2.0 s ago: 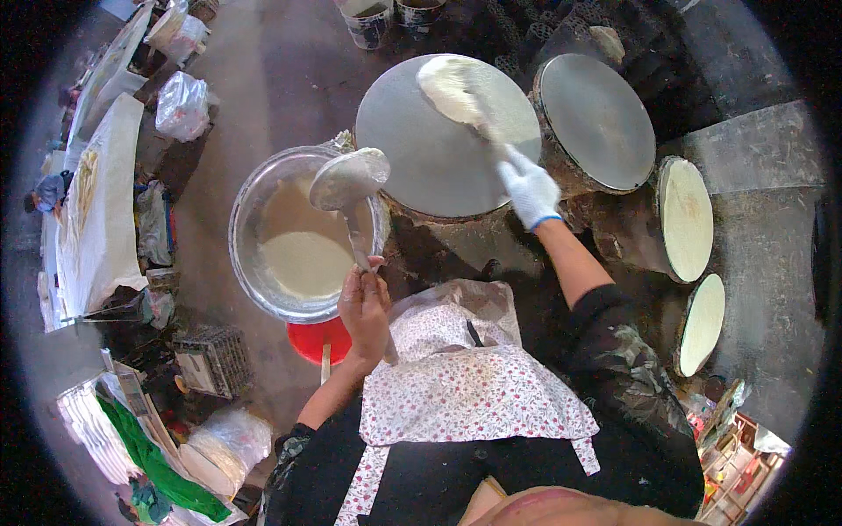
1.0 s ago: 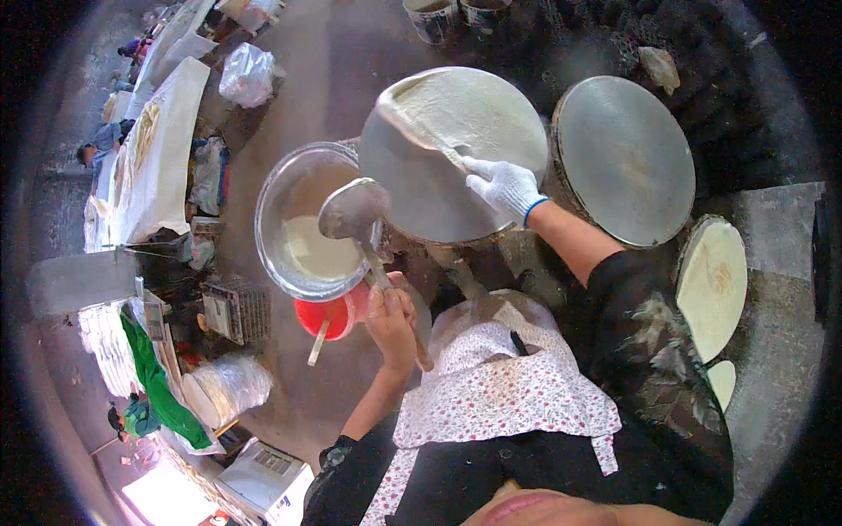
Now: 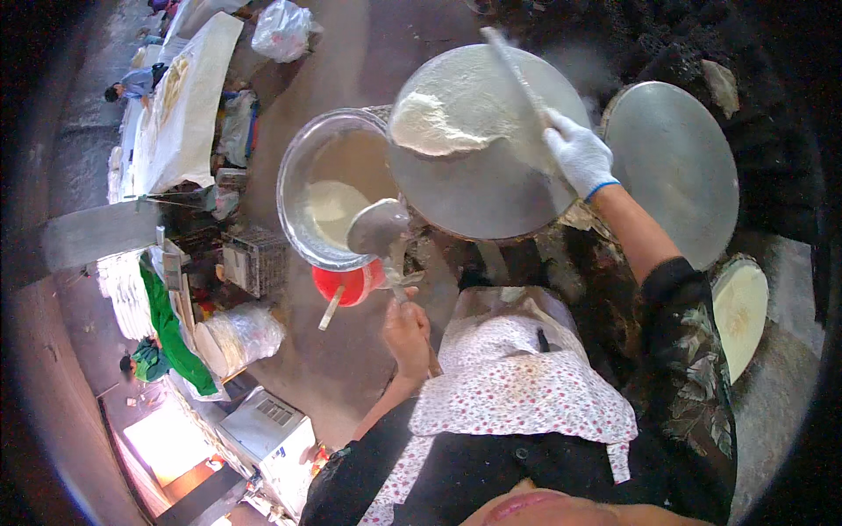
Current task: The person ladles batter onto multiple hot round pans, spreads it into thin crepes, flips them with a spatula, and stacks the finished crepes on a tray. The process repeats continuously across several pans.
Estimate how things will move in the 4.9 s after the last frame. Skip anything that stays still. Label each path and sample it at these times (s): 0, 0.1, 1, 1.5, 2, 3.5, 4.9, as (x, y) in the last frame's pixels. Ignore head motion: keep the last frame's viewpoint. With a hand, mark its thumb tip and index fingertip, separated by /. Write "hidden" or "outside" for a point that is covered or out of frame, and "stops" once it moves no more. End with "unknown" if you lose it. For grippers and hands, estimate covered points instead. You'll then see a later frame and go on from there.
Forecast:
metal ladle with wooden handle: (392, 270) (396, 269) (399, 216) (217, 247) (277, 268) (363, 261) (387, 249)
long wooden spreader spatula: (524, 87) (462, 128) (489, 174) (439, 194) (447, 226) (542, 209) (498, 184)
left hand: (409, 304)/(416, 293) (412, 306)/(419, 295) (407, 258)/(394, 231) (273, 282)/(252, 253) (302, 302)/(292, 276) (377, 311)/(378, 280) (378, 256)/(394, 249)
right hand: (539, 150)/(533, 130) (526, 169)/(517, 150) (549, 202)/(537, 182) (448, 249)/(449, 205) (444, 276)/(455, 245) (520, 267)/(536, 245) (511, 258)/(520, 236)

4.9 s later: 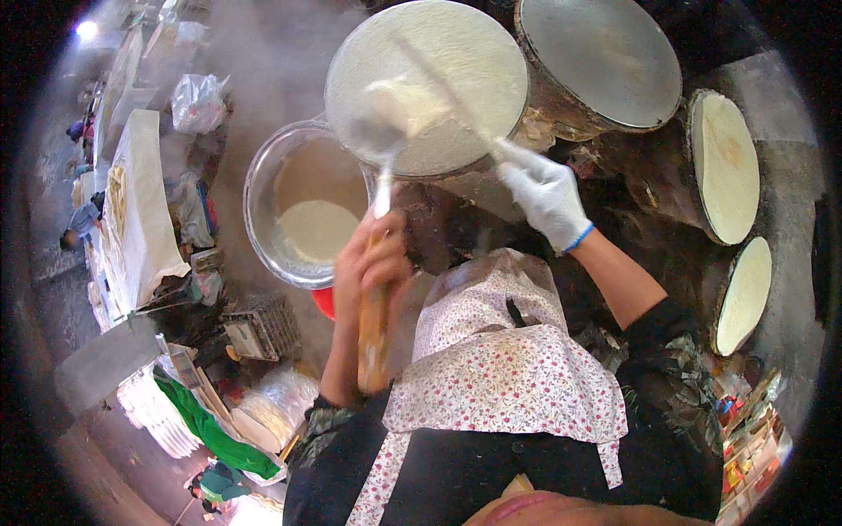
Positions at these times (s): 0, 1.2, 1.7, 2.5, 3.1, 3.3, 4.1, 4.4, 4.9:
metal ladle with wooden handle: (383, 191) (653, 70) (614, 9) outside outside outside outside outside outside
long wooden spreader spatula: (460, 105) (688, 121) (663, 96) outside outside outside outside outside outside
left hand: (377, 205)/(390, 187) (655, 73)/(652, 63) (602, 24)/(609, 8) outside outside outside outside outside outside
right hand: (507, 165)/(505, 145) (681, 183)/(682, 162) (643, 135)/(652, 130) outside outside outside outside outside outside

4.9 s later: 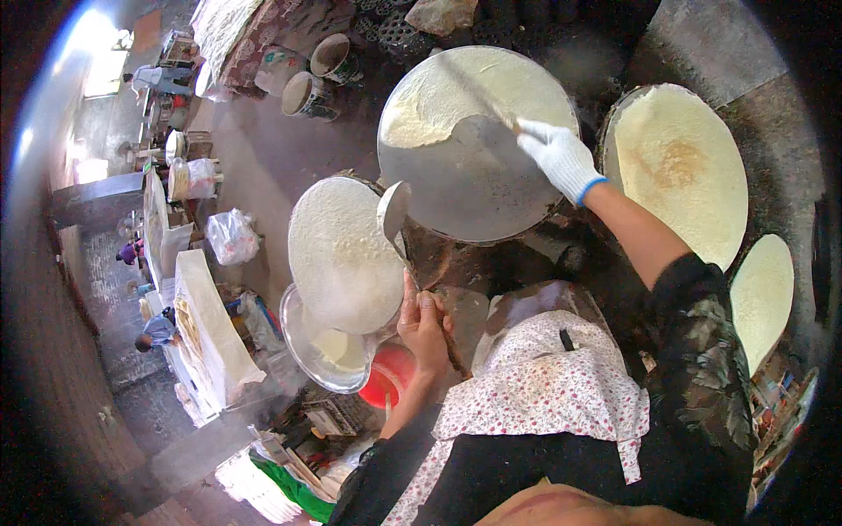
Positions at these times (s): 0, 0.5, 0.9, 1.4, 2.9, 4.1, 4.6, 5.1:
metal ladle with wooden handle: (404, 260) (361, 217) (384, 210) (373, 286) (306, 333) (414, 374) (426, 343) (392, 340)
long wooden spreader spatula: (487, 103) (427, 134) (464, 144) (481, 215) (448, 261) (487, 285) (556, 234) (559, 213)
left hand: (427, 293)/(405, 271) (383, 242)/(364, 221) (399, 238)/(381, 215) (381, 331)/(371, 304) (325, 365)/(324, 342) (432, 403)/(411, 369) (439, 383)/(421, 347) (402, 374)/(391, 341)
right hand: (510, 154)/(508, 138) (485, 160)/(476, 146) (516, 180)/(508, 160) (519, 280)/(520, 248) (449, 301)/(458, 277) (526, 314)/(520, 289) (555, 290)/(568, 264) (544, 244)/(553, 223)

